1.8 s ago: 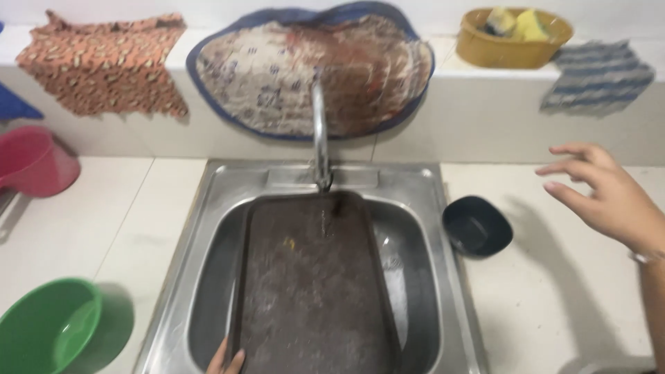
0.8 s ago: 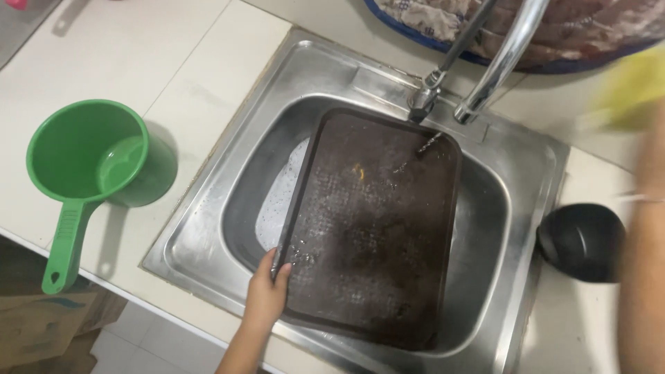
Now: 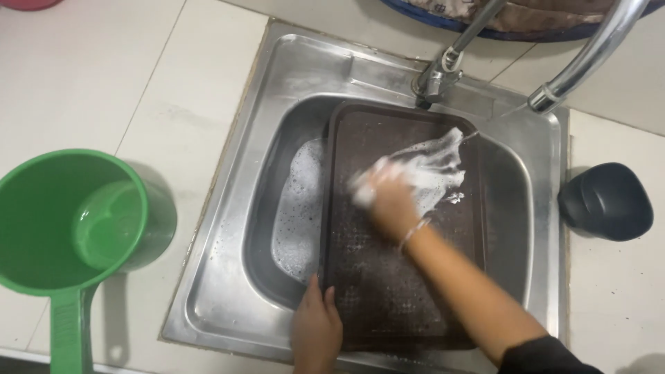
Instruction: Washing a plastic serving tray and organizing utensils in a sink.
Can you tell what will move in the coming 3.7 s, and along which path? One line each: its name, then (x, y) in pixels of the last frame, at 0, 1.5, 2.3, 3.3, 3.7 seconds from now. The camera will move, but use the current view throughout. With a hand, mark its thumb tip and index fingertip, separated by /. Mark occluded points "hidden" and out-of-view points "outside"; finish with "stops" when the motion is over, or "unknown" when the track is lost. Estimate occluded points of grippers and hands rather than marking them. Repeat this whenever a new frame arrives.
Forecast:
yellow and green sponge: (372, 185) (345, 197) (339, 163) (442, 159) (449, 142)
right hand: (369, 195)/(368, 188) (353, 192)/(346, 177) (350, 178)/(345, 171) (425, 158)/(427, 146) (415, 167)/(418, 148)

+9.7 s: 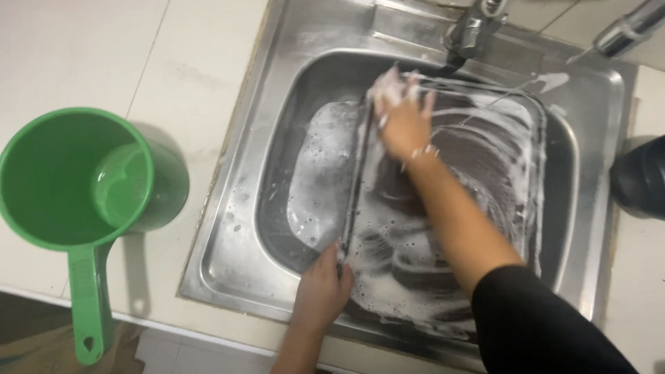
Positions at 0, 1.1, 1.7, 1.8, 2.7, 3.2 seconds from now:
brown plastic serving tray: (445, 206) (437, 236) (453, 255) (462, 259) (393, 246) (381, 251)
yellow and green sponge: (391, 91) (375, 162) (520, 309) (572, 308) (385, 198) (374, 155)
left hand: (348, 267)/(337, 242) (356, 274)/(356, 256) (437, 361)/(447, 312) (439, 356)/(460, 320) (259, 301)/(290, 281) (274, 307)/(296, 284)
right hand: (381, 118)/(379, 89) (379, 185)/(376, 180) (539, 335)/(540, 321) (604, 337)/(598, 304) (367, 187)/(405, 192) (381, 155)/(389, 119)

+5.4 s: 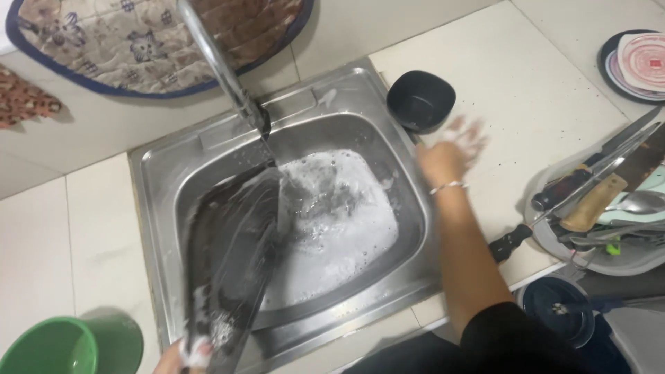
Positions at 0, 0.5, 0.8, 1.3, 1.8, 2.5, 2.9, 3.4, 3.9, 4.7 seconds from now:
brown plastic serving tray: (231, 265) (311, 256) (296, 215) (293, 216) (298, 214) (293, 219) (291, 225) stops
metal faucet handle: (260, 119) (260, 119) (260, 119) (260, 119) (260, 119) (260, 119) (260, 119) (260, 119) (260, 119) (246, 119)
left hand: (208, 350)/(203, 338) (311, 355)/(315, 339) (316, 309)/(328, 293) (304, 314)/(324, 299) (319, 326)/(323, 310) (313, 296)/(314, 281) (244, 164)/(263, 151) (247, 167)/(262, 156) (228, 144)/(248, 117) (290, 152)/(293, 153)
right hand: (414, 147)/(456, 125) (374, 215)/(365, 220) (351, 202)/(348, 197) (348, 207)/(346, 203) (350, 209)/(349, 205) (344, 181)/(345, 177) (259, 131)/(256, 140) (252, 160)/(242, 141) (254, 153)/(254, 145) (242, 148)/(234, 133)

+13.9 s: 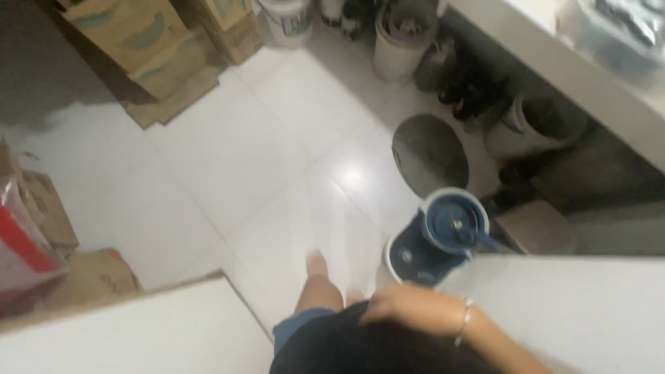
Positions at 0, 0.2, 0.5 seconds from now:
right hand: (391, 321)/(369, 321) (357, 228)/(354, 228) (372, 120)/(368, 123)

